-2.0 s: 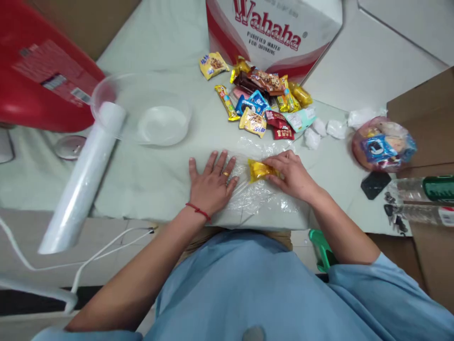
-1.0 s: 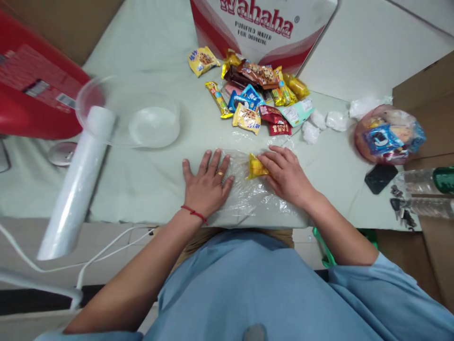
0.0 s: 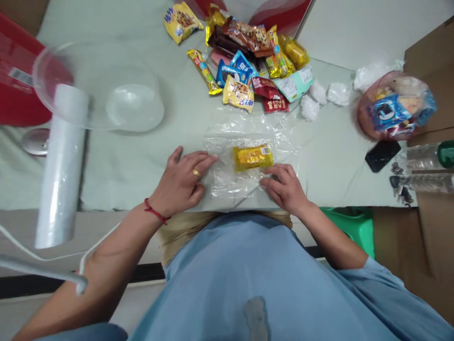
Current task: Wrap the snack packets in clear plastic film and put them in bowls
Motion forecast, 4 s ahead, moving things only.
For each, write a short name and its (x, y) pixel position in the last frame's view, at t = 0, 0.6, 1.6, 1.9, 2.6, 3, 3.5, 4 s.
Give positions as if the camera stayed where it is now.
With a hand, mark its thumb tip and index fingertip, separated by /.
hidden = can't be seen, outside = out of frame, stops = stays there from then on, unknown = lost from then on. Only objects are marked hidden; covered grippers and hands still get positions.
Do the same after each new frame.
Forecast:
yellow snack packet: (253, 156) (253, 156) (252, 150) (250, 151) (241, 147) (251, 151) (249, 150) (229, 153)
clear plastic film sheet: (248, 174) (243, 150) (249, 143) (247, 144) (236, 145) (259, 148) (261, 152) (229, 153)
left hand: (202, 183)/(220, 161) (205, 147)/(208, 157) (245, 159)/(256, 149) (244, 160)/(256, 152) (210, 139)/(198, 138) (251, 154)/(255, 151) (246, 170)/(255, 165) (244, 175)/(253, 168)
right hand: (266, 186)/(258, 185) (261, 151)/(260, 155) (262, 120)/(260, 116) (253, 120)/(249, 118) (252, 161)/(232, 151) (250, 164)/(239, 161) (279, 152)/(279, 144) (226, 140)/(225, 141)

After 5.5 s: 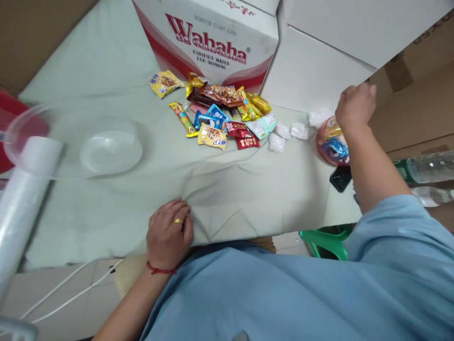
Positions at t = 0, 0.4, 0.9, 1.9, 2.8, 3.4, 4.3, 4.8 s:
clear plastic film sheet: (277, 143) (277, 143) (276, 139) (220, 201) (210, 197) (196, 194) (207, 185) (208, 174)
left hand: (187, 217)/(194, 209) (179, 220)/(184, 214) (178, 226)/(182, 222) (202, 199)/(197, 199) (204, 199)/(199, 202) (194, 195)/(189, 197) (200, 199)/(193, 193) (213, 192)/(210, 188)

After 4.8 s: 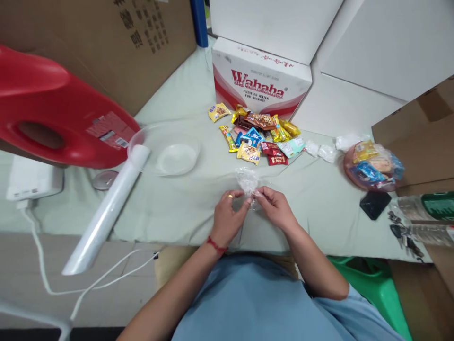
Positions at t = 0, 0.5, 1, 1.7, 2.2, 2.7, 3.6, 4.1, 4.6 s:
clear plastic film sheet: (248, 183) (243, 190) (247, 194) (247, 193) (257, 193) (252, 197) (255, 198) (244, 192) (248, 192)
left hand: (248, 200)/(244, 196) (233, 197)/(231, 199) (214, 197)/(206, 198) (240, 195)/(236, 196) (245, 202)/(243, 201) (235, 201)/(232, 189) (236, 194)/(238, 191) (214, 185)/(214, 189) (212, 202)/(216, 199)
right hand: (255, 194)/(252, 200) (263, 186)/(258, 197) (285, 180)/(278, 187) (244, 224)/(235, 216) (248, 228)/(239, 213) (265, 209)/(268, 198) (281, 205)/(281, 192) (269, 174)/(268, 181) (278, 180)/(278, 186)

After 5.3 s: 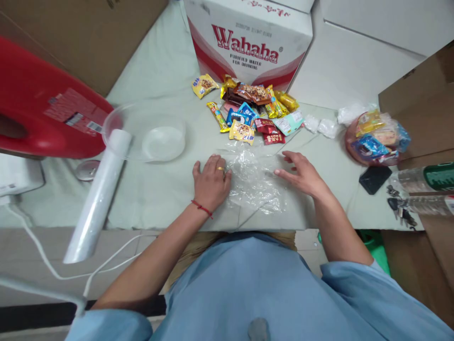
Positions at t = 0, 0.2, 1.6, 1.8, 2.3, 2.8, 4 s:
clear plastic film sheet: (254, 180) (252, 179) (239, 181) (241, 183) (250, 179) (251, 178) (247, 188)
left hand: (229, 171)/(229, 160) (225, 174)/(226, 157) (211, 193)/(224, 165) (193, 199)/(210, 170) (246, 173)/(248, 160) (206, 174)/(212, 175) (213, 201)/(208, 205)
right hand: (273, 172)/(278, 157) (272, 149)/(271, 152) (240, 184)/(238, 168) (241, 186)/(241, 167) (242, 198)/(239, 179) (253, 191)/(247, 175) (248, 190)/(238, 173)

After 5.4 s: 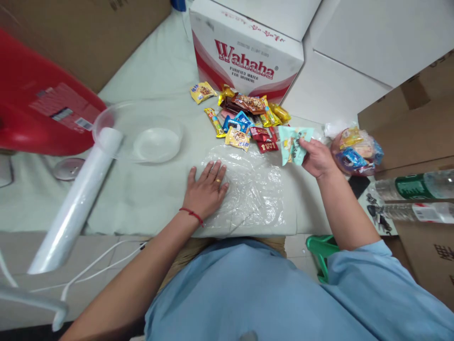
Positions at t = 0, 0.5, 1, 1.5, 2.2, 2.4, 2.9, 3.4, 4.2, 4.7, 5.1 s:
clear plastic film sheet: (243, 189) (239, 193) (239, 192) (238, 192) (238, 191) (239, 192) (240, 192) (240, 190) (238, 170) (235, 168) (233, 166)
mint green snack packet: (294, 145) (238, 185) (239, 181) (241, 185) (241, 185) (241, 185) (241, 185) (241, 185) (241, 185) (241, 186) (245, 187)
red-edged brown snack packet: hidden (282, 132) (282, 132) (286, 138) (300, 152) (258, 172) (240, 180) (244, 178) (244, 178) (238, 178) (246, 179)
right hand: (300, 135)/(292, 139) (232, 201)/(225, 182) (240, 189)/(232, 172) (284, 152)/(278, 137) (294, 160)/(297, 151) (258, 181)/(256, 166) (244, 187)/(235, 170) (268, 214)/(263, 202) (272, 169)/(270, 169) (238, 178)/(231, 172) (248, 153)/(244, 144)

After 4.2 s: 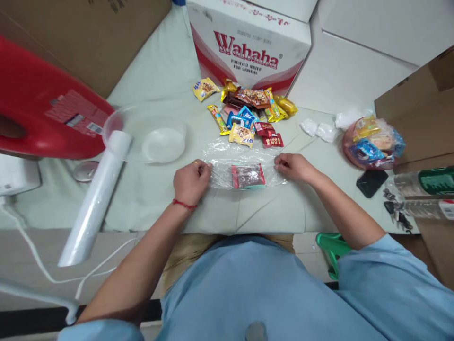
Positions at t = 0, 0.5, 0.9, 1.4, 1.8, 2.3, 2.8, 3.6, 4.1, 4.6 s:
clear plastic film sheet: (243, 168) (239, 166) (237, 164) (236, 173) (239, 177) (252, 175) (258, 179) (243, 168) (184, 113) (158, 162)
mint green snack packet: (248, 184) (245, 184) (249, 185) (243, 186) (246, 184) (247, 180) (244, 174) (241, 165) (173, 103) (154, 160)
red-edged brown snack packet: (248, 175) (242, 176) (251, 176) (244, 175) (245, 177) (245, 178) (246, 177) (243, 167) (187, 91) hidden
clear plastic bowl: (145, 134) (145, 134) (145, 134) (145, 134) (145, 134) (145, 134) (145, 134) (145, 134) (167, 143) (160, 155)
left hand: (209, 165)/(208, 171) (213, 184)/(217, 166) (239, 181)/(249, 171) (236, 184)/(245, 180) (190, 170)/(199, 169) (245, 182)/(247, 182) (247, 191)/(255, 182) (200, 188)/(208, 177) (183, 167)/(192, 163) (195, 194)/(202, 183)
right hand: (277, 166)/(276, 166) (242, 176)/(235, 170) (252, 150)/(248, 141) (249, 185)/(238, 174) (252, 188)/(235, 182) (250, 191)/(241, 191) (281, 181)/(280, 179) (240, 180)/(238, 175) (198, 104)/(182, 95) (156, 145)/(158, 150)

